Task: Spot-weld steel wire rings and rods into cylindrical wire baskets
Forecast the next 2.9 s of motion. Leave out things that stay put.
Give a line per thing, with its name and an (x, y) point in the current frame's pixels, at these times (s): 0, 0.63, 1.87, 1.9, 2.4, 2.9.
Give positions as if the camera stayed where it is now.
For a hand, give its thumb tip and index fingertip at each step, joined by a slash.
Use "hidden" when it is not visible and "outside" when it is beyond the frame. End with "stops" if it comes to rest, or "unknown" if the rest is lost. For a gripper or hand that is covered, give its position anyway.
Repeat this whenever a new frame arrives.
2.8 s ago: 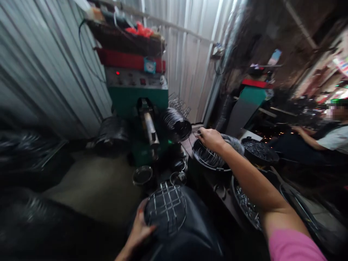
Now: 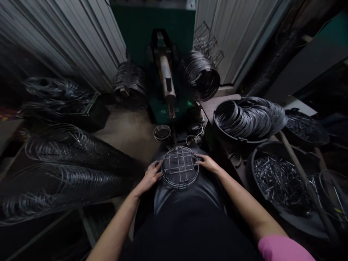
left hand: (163, 174)/(163, 162) (174, 186)/(162, 163) unknown

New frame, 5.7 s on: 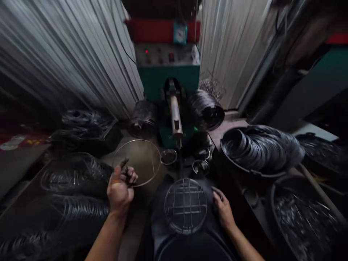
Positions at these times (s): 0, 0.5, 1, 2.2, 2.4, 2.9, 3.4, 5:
steel wire ring: (136, 163) (185, 203) (185, 205) (186, 206) (186, 208) (186, 207) (186, 207) hidden
left hand: (123, 167)/(130, 162) (171, 201)/(172, 192) (171, 197)/(171, 188) (178, 224)/(173, 195) (178, 225)/(173, 194) (172, 201)/(169, 190) (172, 199)/(171, 191) (190, 191)/(184, 189)

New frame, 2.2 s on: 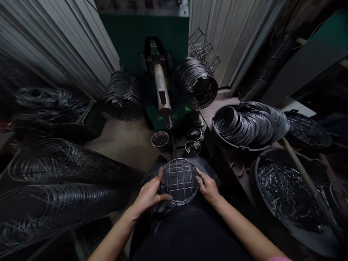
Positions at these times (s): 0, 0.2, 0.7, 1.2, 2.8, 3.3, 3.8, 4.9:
round wire grid basket: (179, 181) (180, 182) (180, 181) (179, 181) (178, 184) (169, 197) (173, 154) (177, 146)
left hand: (172, 196)/(166, 172) (172, 196)/(166, 171) (164, 177)/(162, 168) (165, 175)/(163, 169) (182, 167)/(177, 166) (161, 195)/(161, 173) (170, 161)/(166, 145) (173, 152)/(170, 138)
right hand: (198, 178)/(194, 168) (197, 176)/(194, 170) (197, 170)/(198, 176) (197, 172)/(199, 178) (206, 166)/(205, 164) (209, 179)/(207, 176) (203, 168)/(198, 167) (179, 155)/(174, 150)

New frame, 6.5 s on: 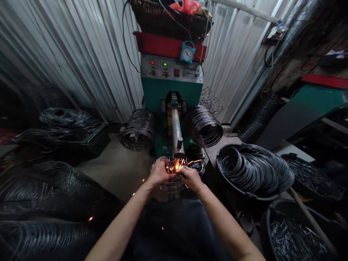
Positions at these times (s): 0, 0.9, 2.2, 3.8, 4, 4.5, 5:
round wire grid basket: (175, 175) (173, 171) (180, 191) (175, 178) (178, 174) (175, 170) (171, 170)
left hand: (175, 175)/(170, 162) (168, 172)/(159, 154) (178, 200)/(176, 187) (174, 177)/(172, 164) (175, 175)/(173, 162) (173, 168)/(169, 157) (167, 175)/(155, 159)
right hand: (179, 175)/(176, 173) (201, 182)/(201, 182) (185, 196)/(180, 193) (178, 176)/(175, 174) (192, 175)/(192, 174) (208, 207)/(208, 205) (217, 194)/(216, 191)

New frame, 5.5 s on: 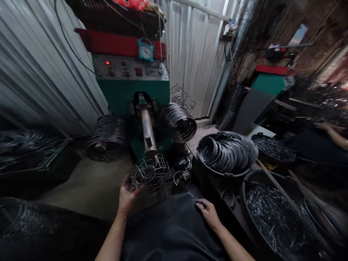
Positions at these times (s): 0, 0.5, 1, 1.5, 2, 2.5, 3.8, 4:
round wire grid basket: (151, 175) (160, 188) (160, 189) (159, 185) (156, 179) (157, 171) (153, 181) (155, 185)
left hand: (143, 183)/(131, 175) (157, 196)/(149, 176) (155, 198)/(153, 183) (153, 191)/(153, 177) (154, 181)/(152, 169) (153, 174)/(150, 164) (148, 190)/(135, 177) (154, 195)/(140, 176)
right hand: (197, 203)/(194, 202) (174, 193)/(171, 190) (164, 193)/(158, 192) (163, 188)/(158, 188) (161, 180)/(156, 180) (163, 176)/(163, 168) (194, 197)/(192, 197) (187, 197)/(183, 196)

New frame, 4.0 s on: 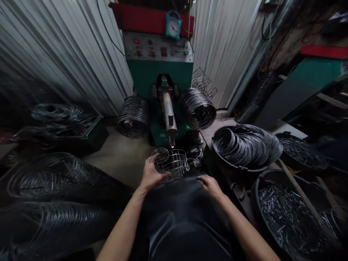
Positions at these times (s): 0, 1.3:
round wire grid basket: (171, 165) (179, 168)
left hand: (169, 173)/(159, 155) (175, 174)/(171, 154)
right hand: (199, 181)/(195, 180) (182, 176)/(177, 172)

